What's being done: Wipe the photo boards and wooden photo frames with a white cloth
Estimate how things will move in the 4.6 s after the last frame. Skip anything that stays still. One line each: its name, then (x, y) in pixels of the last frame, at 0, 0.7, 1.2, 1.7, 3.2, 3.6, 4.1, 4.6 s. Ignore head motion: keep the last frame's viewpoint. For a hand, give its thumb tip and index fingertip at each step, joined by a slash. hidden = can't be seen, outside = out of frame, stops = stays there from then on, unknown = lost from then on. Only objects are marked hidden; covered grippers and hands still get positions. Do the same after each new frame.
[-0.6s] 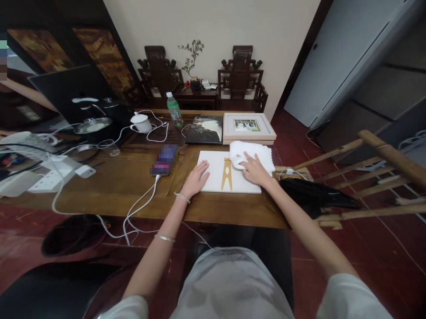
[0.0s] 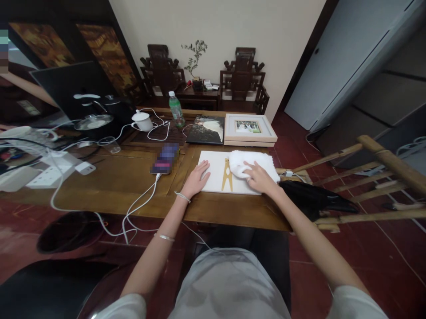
white cloth: (254, 167) (257, 187) (252, 156) (258, 188) (251, 154) (258, 187) (253, 156) (258, 188)
right hand: (249, 179)/(239, 174) (254, 204)/(241, 201) (246, 165)/(237, 160) (256, 207)/(243, 204) (244, 164)/(237, 160) (255, 205)/(244, 201) (248, 165)/(239, 161) (257, 207)/(244, 205)

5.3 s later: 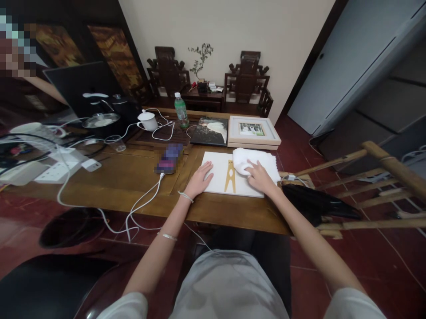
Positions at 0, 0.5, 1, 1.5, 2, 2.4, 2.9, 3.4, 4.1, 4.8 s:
white cloth: (256, 165) (259, 178) (255, 163) (259, 178) (257, 165) (259, 183) (257, 171) (258, 181) (258, 172) (255, 163)
right hand: (251, 177)/(242, 172) (259, 193)/(248, 191) (251, 174)/(242, 171) (259, 192)/(248, 191) (253, 178)/(243, 175) (259, 201)/(248, 200) (255, 185)/(245, 182) (259, 197)/(247, 196) (255, 189)/(244, 185) (252, 175)/(243, 170)

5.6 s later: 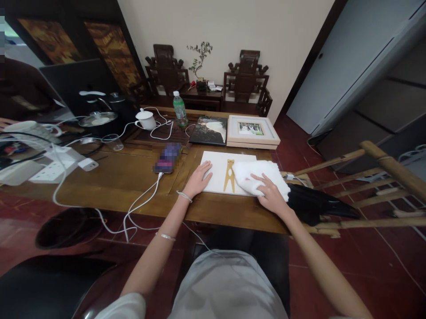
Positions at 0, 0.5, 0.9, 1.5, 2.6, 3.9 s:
white cloth: (261, 179) (265, 176) (268, 185) (273, 182) (271, 182) (271, 187)
right hand: (263, 196)/(254, 197) (264, 193)/(255, 193) (270, 204)/(263, 208) (269, 198)/(262, 197) (266, 198)/(256, 196) (267, 204)/(257, 202)

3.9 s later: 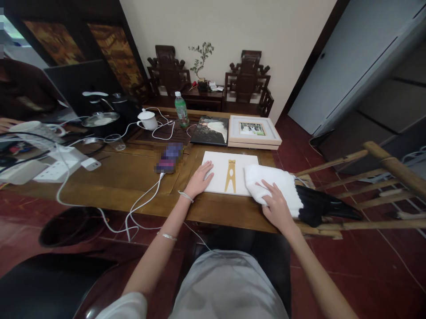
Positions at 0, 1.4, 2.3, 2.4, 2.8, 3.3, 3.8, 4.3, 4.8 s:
white cloth: (272, 188) (272, 190) (273, 195) (271, 195) (253, 188) (265, 185) (245, 186) (242, 165) (240, 188)
right hand: (269, 204)/(258, 203) (272, 210)/(267, 215) (272, 216)/(266, 221) (266, 213)/(260, 217) (244, 205)/(234, 202) (255, 200)/(244, 195) (233, 207)/(228, 204) (234, 179)/(225, 174) (236, 210)/(230, 212)

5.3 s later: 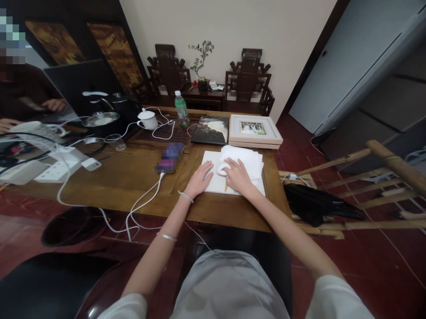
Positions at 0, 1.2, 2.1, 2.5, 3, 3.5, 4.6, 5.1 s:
white cloth: (241, 163) (237, 183) (241, 154) (240, 174) (244, 155) (276, 186) (263, 177) (265, 177)
right hand: (230, 176)/(223, 171) (228, 201)/(219, 199) (234, 163)/(226, 161) (240, 187)/(228, 186) (238, 160)/(230, 160) (272, 204)/(264, 205) (259, 191)/(248, 190) (261, 193)/(252, 193)

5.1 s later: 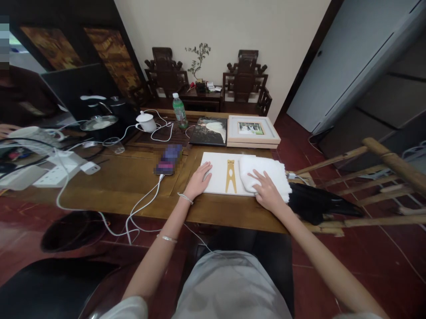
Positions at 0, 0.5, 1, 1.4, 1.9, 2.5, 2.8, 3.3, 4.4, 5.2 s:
white cloth: (264, 176) (267, 178) (261, 167) (260, 165) (266, 179) (254, 159) (255, 169) (256, 174) (260, 166) (266, 176)
right hand: (260, 193)/(251, 193) (265, 192)/(256, 193) (257, 181)/(248, 179) (253, 178)/(244, 174) (262, 193)/(252, 192) (245, 168)/(238, 164) (250, 182)/(240, 178) (258, 187)/(247, 186) (261, 179)/(249, 177) (263, 191)/(255, 191)

